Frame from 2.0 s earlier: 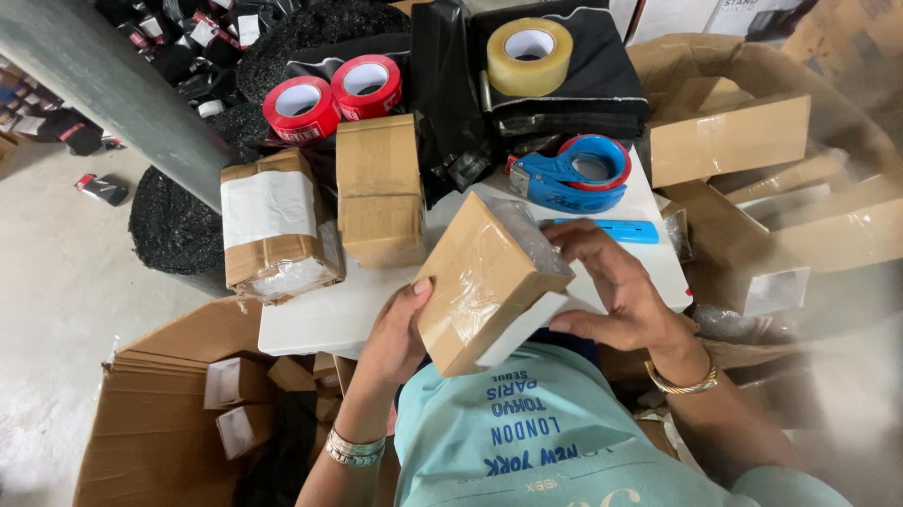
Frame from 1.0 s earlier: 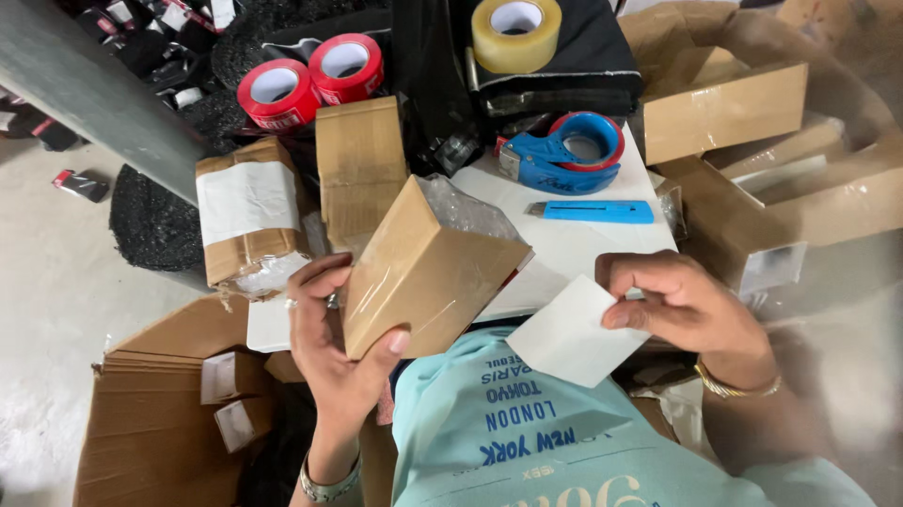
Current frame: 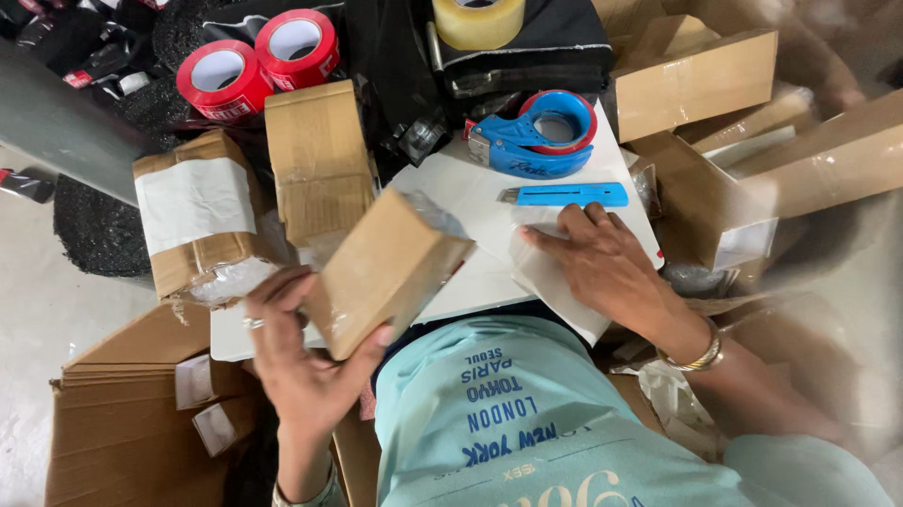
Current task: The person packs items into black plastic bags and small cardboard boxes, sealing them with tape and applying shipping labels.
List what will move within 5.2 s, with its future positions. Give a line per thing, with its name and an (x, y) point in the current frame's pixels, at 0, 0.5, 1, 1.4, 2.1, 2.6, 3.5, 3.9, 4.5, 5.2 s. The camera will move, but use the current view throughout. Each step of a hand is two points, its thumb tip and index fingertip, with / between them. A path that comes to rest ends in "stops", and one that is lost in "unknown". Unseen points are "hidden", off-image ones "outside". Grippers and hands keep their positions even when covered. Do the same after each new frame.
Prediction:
small taped cardboard box with bubble wrap: (385, 272) (494, 255) (494, 262) (494, 261) (496, 265) (501, 263) (570, 202) (460, 223) (465, 253) hidden
white paper shipping label: (567, 284) (600, 303) stops
black plastic mailer bag: (539, 42) (539, 42) (556, 27) (558, 30) (547, 30) outside (143, 215) (170, 221) (226, 180) (306, 144)
left hand: (382, 326)/(305, 280) (472, 286)/(438, 213) (496, 85)/(517, 76) (513, 62)/(520, 62) (516, 9)/(514, 11) outside (384, 195)/(375, 186) (356, 187)/(349, 177) (406, 278)/(404, 245) (486, 321)/(482, 297)
right hand: (570, 259)/(528, 232) (539, 285)/(525, 193) (540, 290)/(528, 216) (542, 289)/(530, 212) (545, 293)/(529, 217) (552, 291)/(538, 205) (628, 283)/(636, 189) (506, 283)/(527, 217) (483, 281)/(477, 225) (491, 245)/(473, 210)

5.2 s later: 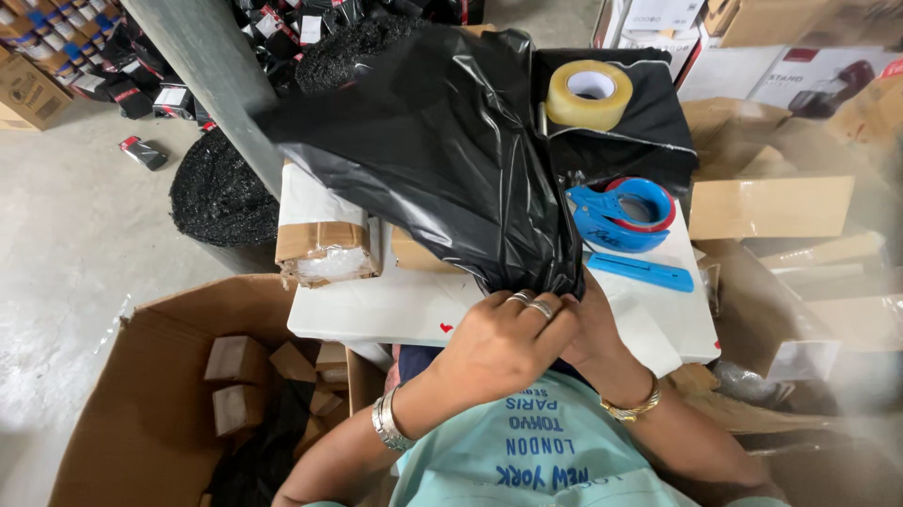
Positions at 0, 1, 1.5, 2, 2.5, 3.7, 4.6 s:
black plastic mailer bag: (451, 162) (568, 209) (553, 226) (566, 254) (545, 261) (537, 295) (533, 315)
left hand: (555, 340)/(558, 317) (546, 329)/(529, 315) (523, 292)/(516, 308) (505, 295)/(501, 313) (489, 285)/(472, 305) (474, 306)/(485, 307) (456, 336)/(440, 331)
right hand: (554, 288)/(544, 255) (605, 270)/(595, 226) (590, 280)/(581, 236) (584, 287)/(579, 245) (557, 282)/(553, 245) (557, 348)/(549, 317) (621, 354)/(619, 325)

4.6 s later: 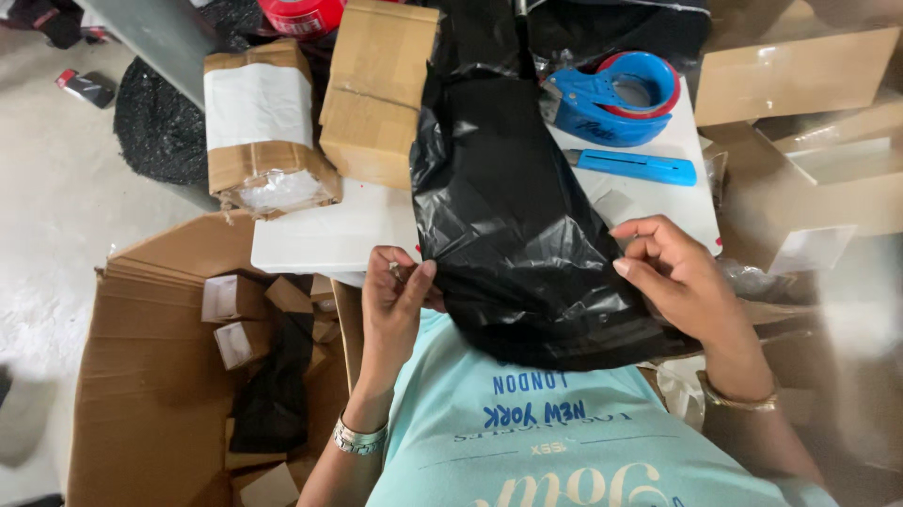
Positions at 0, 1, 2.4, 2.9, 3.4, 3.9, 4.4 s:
black plastic mailer bag: (519, 232) (498, 237) (502, 236) (518, 253) (527, 256) (495, 219) (447, 227)
left hand: (431, 264)/(414, 260) (448, 362)/(429, 350) (425, 365)/(415, 355) (417, 286)/(452, 251) (441, 314)/(468, 280) (409, 273)/(404, 312) (413, 283)/(409, 323)
right hand: (621, 267)/(620, 234) (498, 350)/(499, 335) (870, 259)/(885, 239) (621, 285)/(593, 230) (636, 299)/(582, 258) (560, 147)/(599, 180) (452, 249)/(441, 180)

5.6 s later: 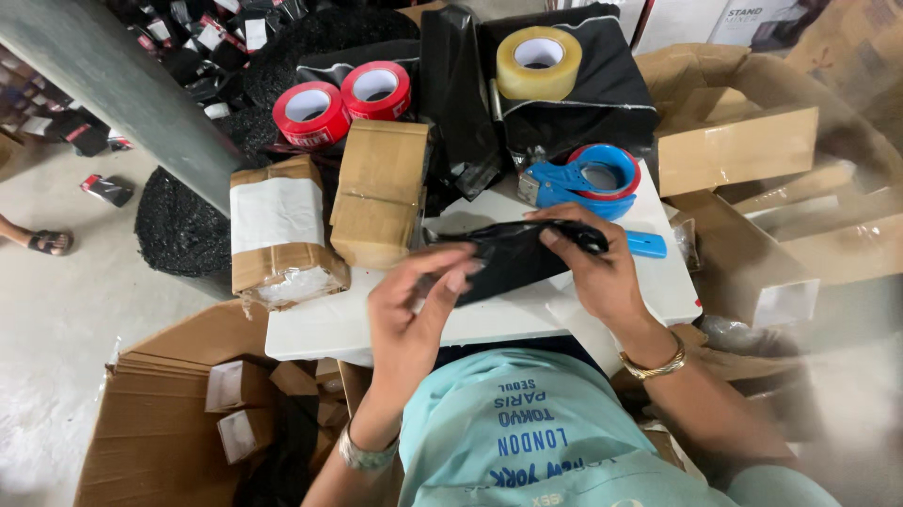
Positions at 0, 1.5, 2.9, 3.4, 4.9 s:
black plastic mailer bag: (515, 258) (523, 240) (481, 222) (480, 225) (523, 89)
blue tape dispenser with red fragile tape: (583, 182) (611, 167) (586, 177) (623, 155) (766, 281)
left hand: (461, 277)/(463, 255) (527, 283)/(513, 210) (478, 273)/(446, 228) (481, 274)/(431, 226) (484, 144)/(437, 68)
right hand: (538, 242)/(532, 226) (558, 190)/(576, 139) (600, 210)/(591, 163) (636, 166)/(622, 129) (840, 328)/(834, 259)

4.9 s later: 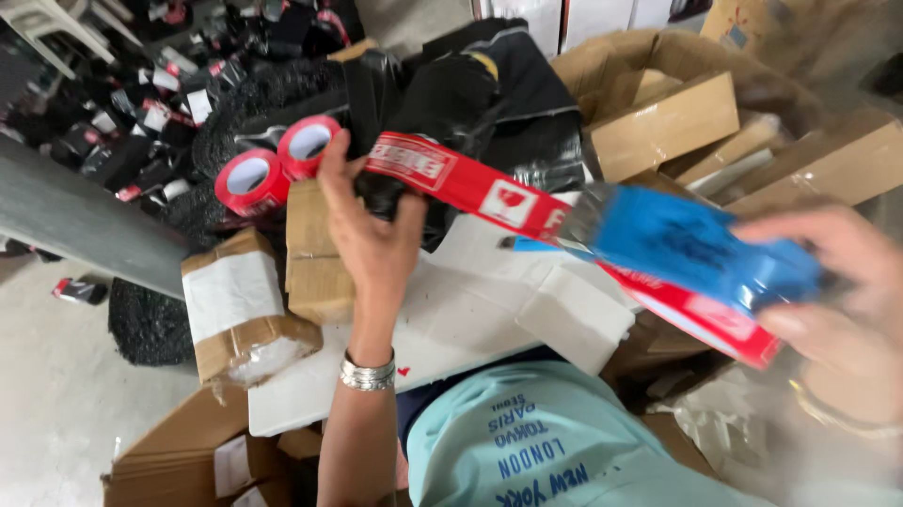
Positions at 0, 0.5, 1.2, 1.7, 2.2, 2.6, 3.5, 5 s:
black plastic mailer bag: (430, 134) (429, 137) (296, 99) (319, 88) (362, 102) (451, 113) (434, 187) (398, 272)
blue tape dispenser with red fragile tape: (691, 268) (644, 275) (575, 233) (650, 242) (582, 222) (535, 199) (543, 209) (540, 279)
left hand: (410, 188)/(340, 134) (384, 179)/(334, 142) (289, 135)/(222, 67) (304, 120)/(262, 76) (358, 156)/(313, 127) (445, 180)/(426, 154) (444, 208)/(415, 178) (498, 294)/(482, 266)
right hand: (757, 304)/(742, 237) (675, 360)/(675, 241) (588, 307)/(616, 220) (697, 299)/(678, 184) (604, 275)/(616, 170) (530, 274)/(577, 164) (579, 239)/(567, 177) (590, 312)/(571, 260)

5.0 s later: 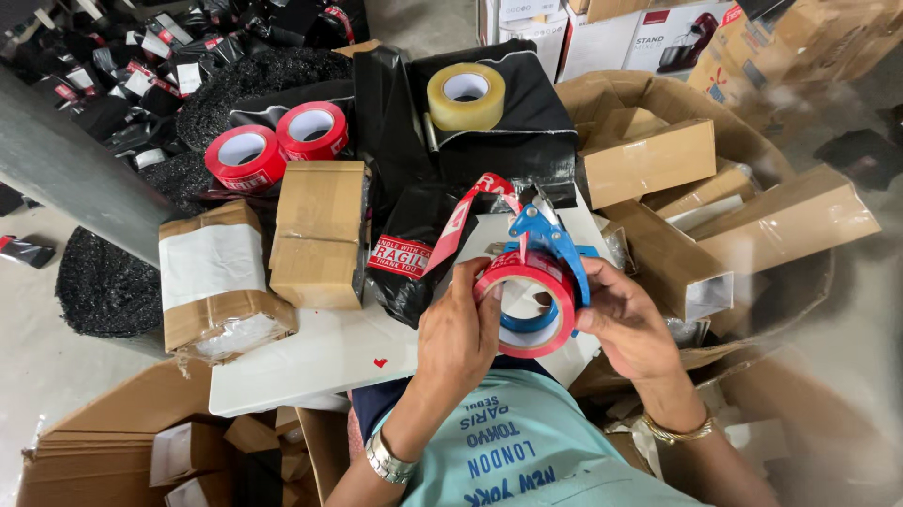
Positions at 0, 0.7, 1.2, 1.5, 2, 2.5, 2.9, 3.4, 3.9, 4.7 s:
black plastic mailer bag: (413, 251) (413, 251) (413, 251) (413, 251) (413, 251) (413, 251) (413, 251) (417, 240) (419, 234) (446, 208)
blue tape dispenser with red fragile tape: (536, 282) (540, 275) (547, 278) (543, 281) (550, 284) (546, 288) (569, 288) (655, 294) (667, 325) (576, 312)
left hand: (496, 290)/(484, 262) (502, 288)/(476, 259) (510, 290)/(480, 258) (526, 301)/(485, 257) (531, 301)/(491, 262) (531, 304)/(502, 260) (500, 339)/(475, 290) (430, 296)/(397, 248) (418, 286)/(397, 239) (391, 265)/(394, 231)
right hand: (582, 317)/(567, 267) (584, 318)/(579, 272) (594, 307)/(584, 261) (591, 302)/(581, 262) (572, 318)/(584, 268) (565, 316)/(568, 263) (594, 316)/(595, 240) (692, 336)/(697, 258) (698, 374)/(701, 305) (586, 350)/(576, 308)

